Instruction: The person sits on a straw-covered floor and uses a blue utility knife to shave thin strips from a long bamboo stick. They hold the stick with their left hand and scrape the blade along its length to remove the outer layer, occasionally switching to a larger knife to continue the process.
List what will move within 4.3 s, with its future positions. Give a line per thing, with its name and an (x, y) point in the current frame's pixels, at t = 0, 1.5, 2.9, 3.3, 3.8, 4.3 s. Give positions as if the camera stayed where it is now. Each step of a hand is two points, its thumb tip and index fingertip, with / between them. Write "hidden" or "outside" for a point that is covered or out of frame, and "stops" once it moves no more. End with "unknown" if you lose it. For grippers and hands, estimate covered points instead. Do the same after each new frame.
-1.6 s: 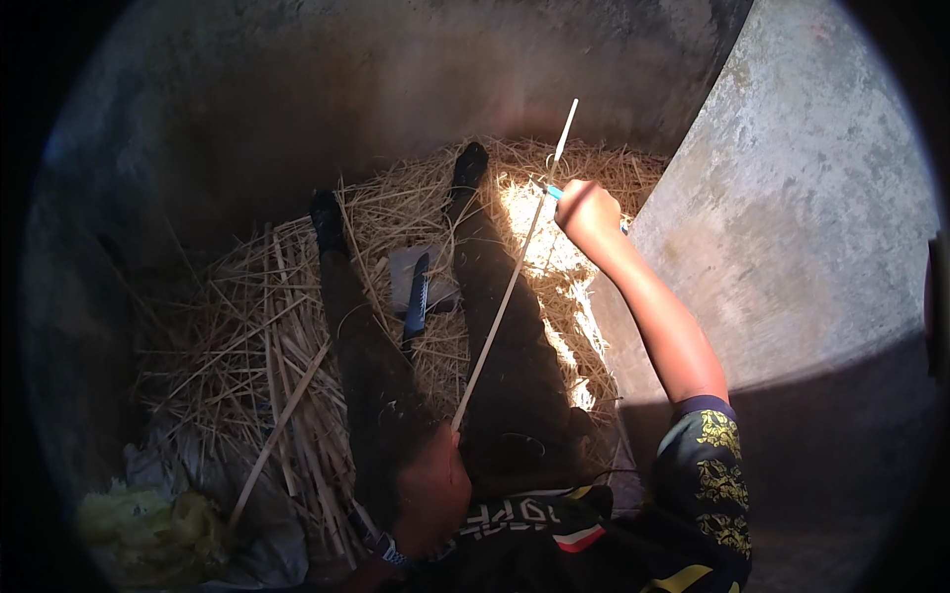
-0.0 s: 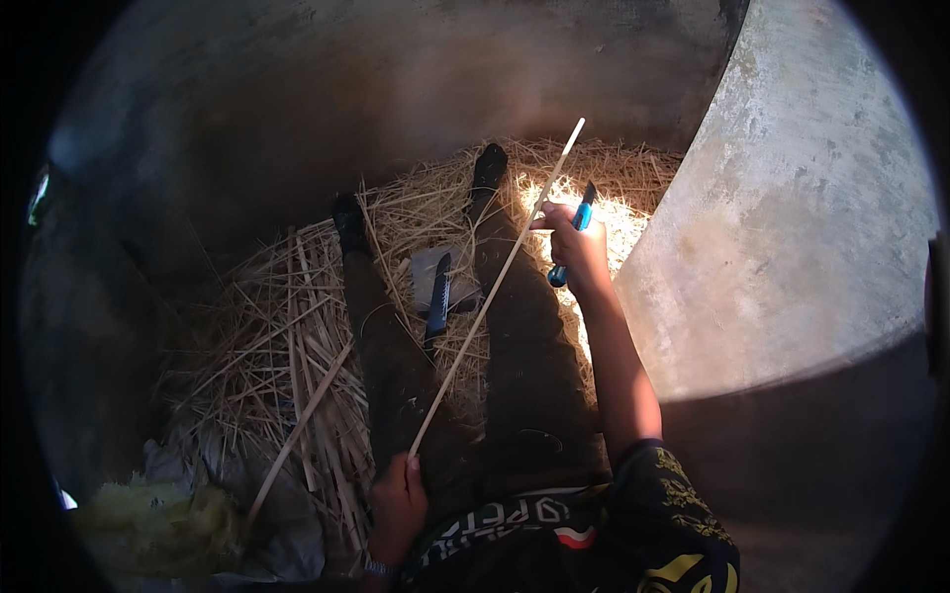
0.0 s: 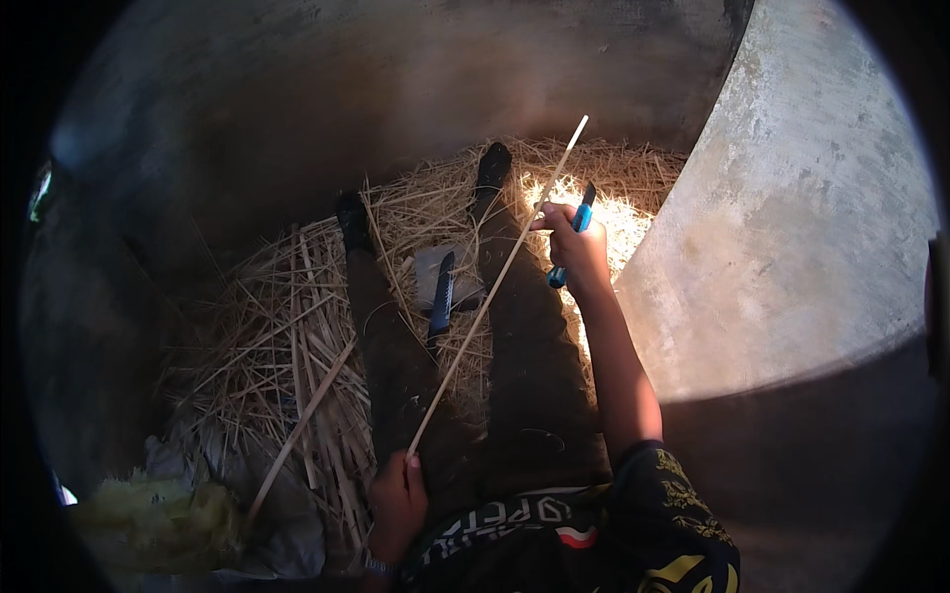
long thin bamboo stick: (479, 317) (441, 371) (444, 384) (442, 379) (443, 385) (436, 385)
blue utility knife: (577, 225) (508, 282) (503, 289) (501, 284) (499, 297) (502, 287)
left hand: (415, 459)/(415, 455) (427, 404)/(424, 411) (434, 410)/(433, 427) (432, 407)/(430, 426) (434, 406)/(433, 425) (429, 405)/(425, 428)
right hand: (544, 209)/(539, 215) (498, 273)/(501, 282) (508, 297)/(508, 300) (504, 292)/(511, 294) (510, 301)/(513, 306) (511, 293)/(513, 299)

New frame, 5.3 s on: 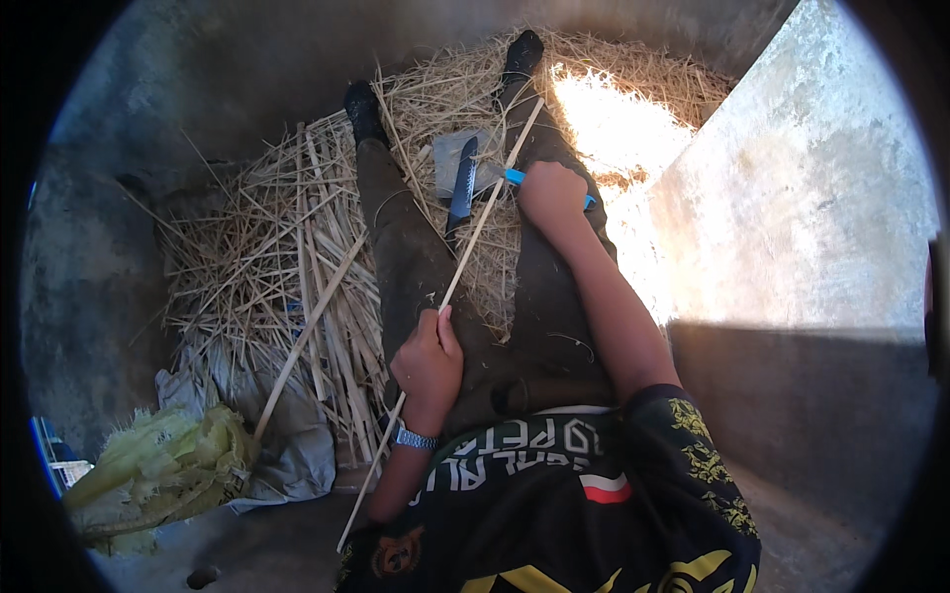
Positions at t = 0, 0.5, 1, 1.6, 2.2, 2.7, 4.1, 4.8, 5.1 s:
long thin bamboo stick: (450, 292) (448, 293) (451, 288) (456, 289) (452, 275) (452, 276) (457, 282) (462, 274) (465, 283)
blue utility knife: (521, 179) (515, 192) (521, 178) (523, 187) (547, 191) (522, 172) (546, 176) (555, 179) (545, 184)
right hand: (536, 187)/(536, 192) (531, 198)/(532, 201) (536, 188)/(537, 191) (539, 191)/(538, 196) (535, 192)/(544, 196) (502, 168)/(516, 151) (526, 175)/(535, 156) (549, 179)/(557, 179) (549, 180)/(556, 192)

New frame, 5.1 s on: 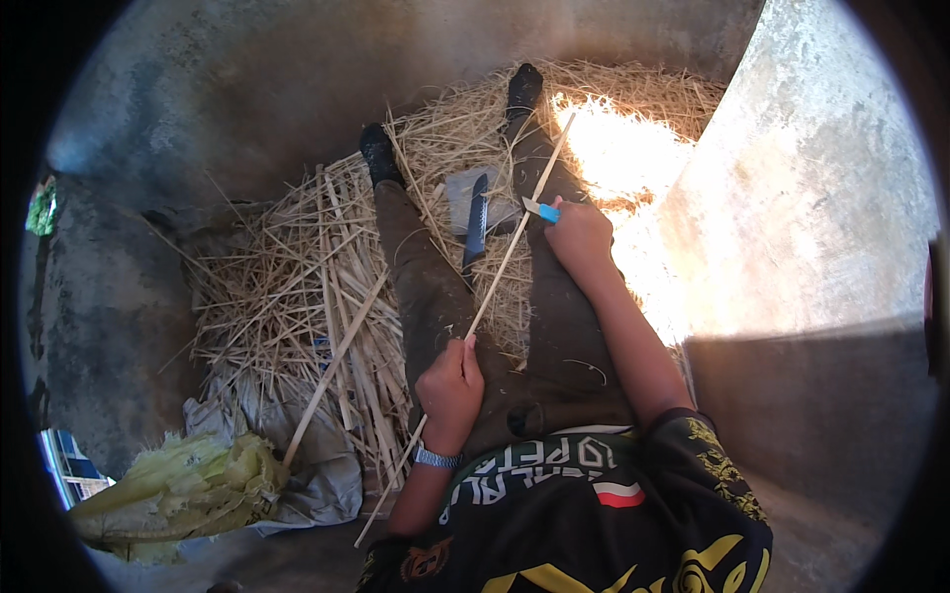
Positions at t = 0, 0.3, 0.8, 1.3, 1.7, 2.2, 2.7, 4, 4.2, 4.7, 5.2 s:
long thin bamboo stick: (479, 314) (485, 323) (492, 314) (490, 296) (488, 276) (498, 278) (523, 260) (537, 252) (525, 251) (515, 253) (522, 263)
blue utility knife: (551, 215) (558, 203) (644, 180) (562, 214) (531, 259) (536, 245) (620, 99) (590, 214) (563, 228) (595, 147) (662, 87)
left hand: (471, 341)/(466, 357) (477, 341)/(473, 358) (477, 345)/(473, 364) (492, 298)/(498, 309) (489, 277)/(493, 290) (502, 281)/(500, 284) (518, 275)/(515, 278) (530, 255)/(534, 277) (520, 256)/(522, 278) (512, 260)/(515, 283) (521, 271)/(524, 286)
right hand: (554, 211)/(561, 221) (569, 191)/(570, 210) (618, 162)/(612, 174) (529, 211)/(520, 227) (523, 248)/(532, 249) (534, 228)/(539, 234) (604, 118)/(611, 123) (578, 196)/(586, 201) (555, 199)/(561, 210) (582, 144)/(586, 144) (647, 88)/(653, 106)

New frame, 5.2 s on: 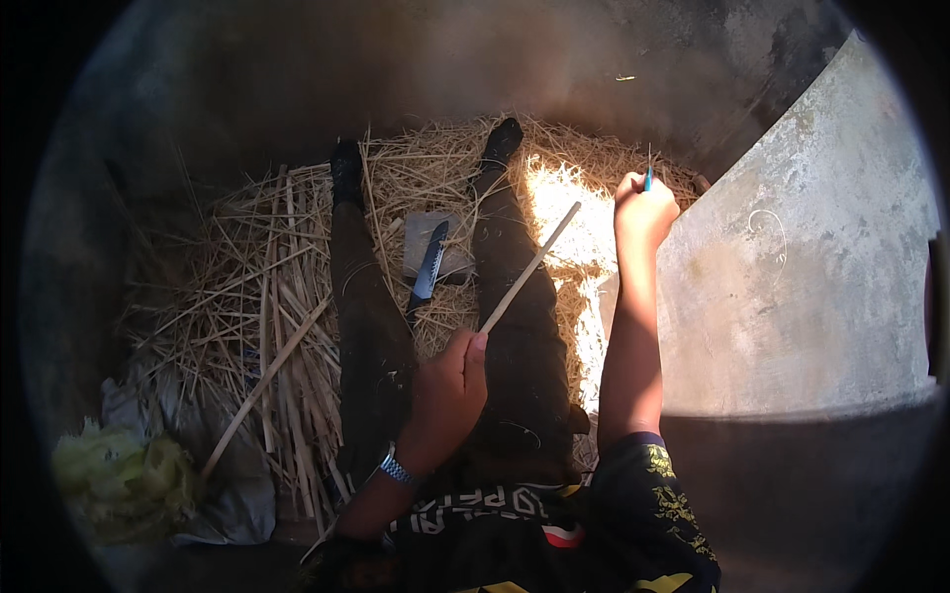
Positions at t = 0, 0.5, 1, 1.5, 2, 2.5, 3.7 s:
long thin bamboo stick: (484, 331) (473, 309) (480, 311) (488, 322) (461, 304) (476, 306) (492, 316)
blue utility knife: (647, 182) (518, 275) (535, 272) (624, 152) (500, 276) (575, 228) (514, 308)
left hand: (483, 339)/(481, 351) (476, 328)/(475, 336) (473, 314)/(476, 339) (477, 322)/(475, 349) (463, 312)/(459, 329) (471, 316)/(470, 328) (490, 327)/(486, 324)
right hand: (633, 181)/(632, 198) (537, 245)/(542, 249) (524, 270)/(537, 271) (607, 159)/(603, 170) (508, 246)/(510, 259) (564, 220)/(570, 223) (523, 286)/(525, 293)

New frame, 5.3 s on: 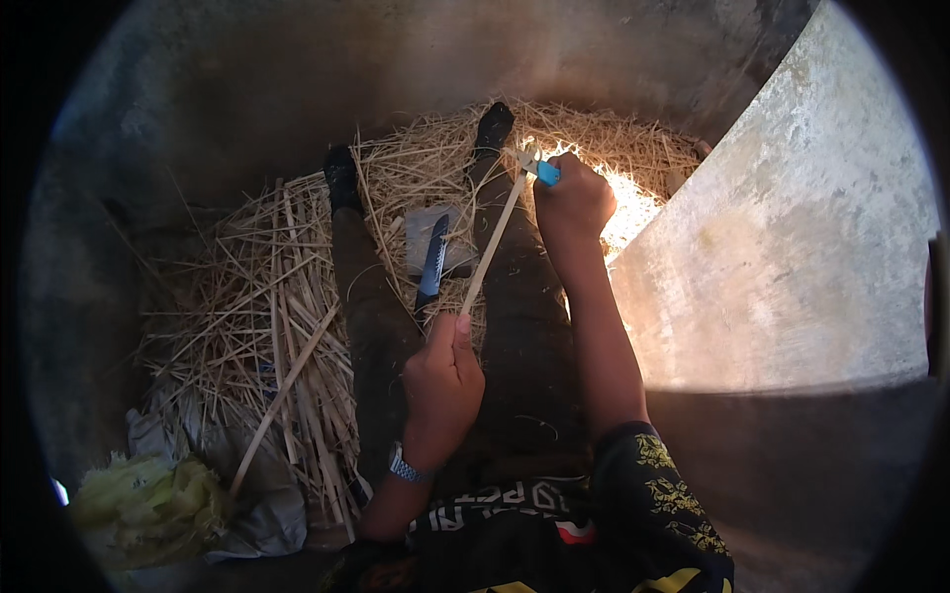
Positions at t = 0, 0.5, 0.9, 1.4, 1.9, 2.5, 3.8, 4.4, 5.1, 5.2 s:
long thin bamboo stick: (465, 311) (456, 306) (457, 306) (477, 314) (473, 317) (485, 309) (488, 321) (451, 320) (427, 327) (427, 330)
blue utility knife: (549, 175) (529, 237) (498, 264) (527, 260) (515, 286) (539, 273) (582, 174) (594, 158) (471, 310) (471, 310)
left hand: (462, 320)/(463, 334) (451, 312)/(459, 337) (451, 315)/(458, 331) (470, 320)/(477, 345) (461, 318)/(465, 357) (480, 317)/(479, 340) (485, 332)/(483, 344) (464, 328)/(455, 337) (451, 317)/(432, 321) (450, 318)/(434, 324)
right hand: (545, 174)/(552, 175) (519, 223)/(530, 226) (510, 223)/(511, 245) (514, 241)/(519, 244) (511, 259)/(516, 272) (535, 256)/(542, 261) (571, 172)/(574, 168) (581, 167)/(585, 181) (475, 302)/(478, 300) (475, 301)/(477, 300)

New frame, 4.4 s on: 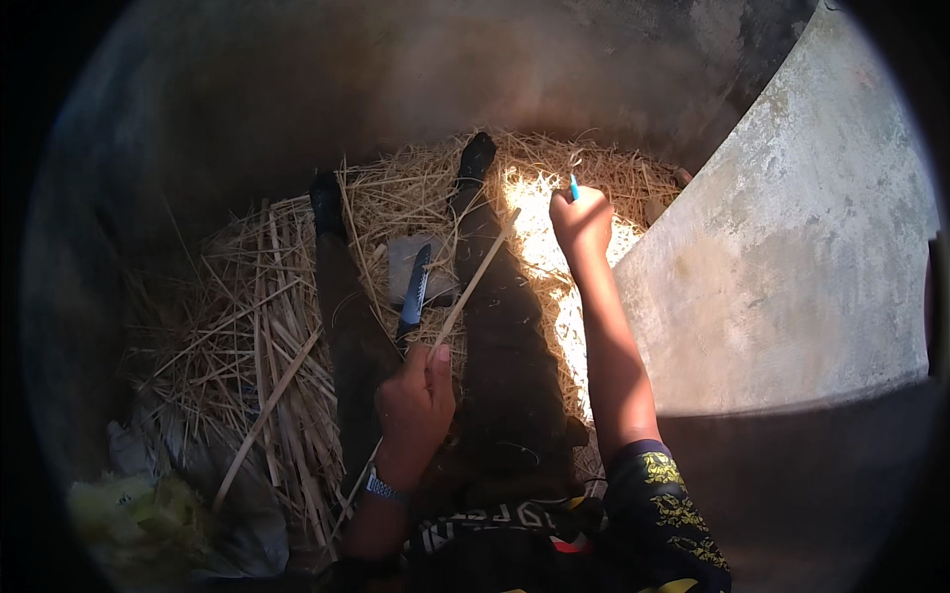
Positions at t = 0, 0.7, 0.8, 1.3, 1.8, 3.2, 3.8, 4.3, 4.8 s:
long thin bamboo stick: (433, 350) (410, 355) (410, 358) (403, 355) (385, 357) (366, 358) (364, 362) (378, 372) (390, 375)
blue utility knife: (574, 191) (452, 339) (453, 339) (463, 328) (460, 330) (454, 324) (425, 327) (433, 336) (410, 342)
left hand: (446, 357)/(437, 366) (433, 346)/(414, 349) (432, 347)/(416, 352) (418, 345)/(408, 348) (403, 344)/(397, 345) (380, 341)/(369, 341) (380, 340)/(370, 342) (397, 345)/(391, 352) (410, 351)/(404, 352)
right hand: (562, 201)/(566, 214) (456, 332)/(459, 330) (456, 330)/(459, 329) (465, 323)/(471, 324) (465, 331)/(468, 325) (471, 329)/(458, 302) (440, 340)/(443, 329) (437, 348)/(450, 342) (426, 361)/(431, 350)

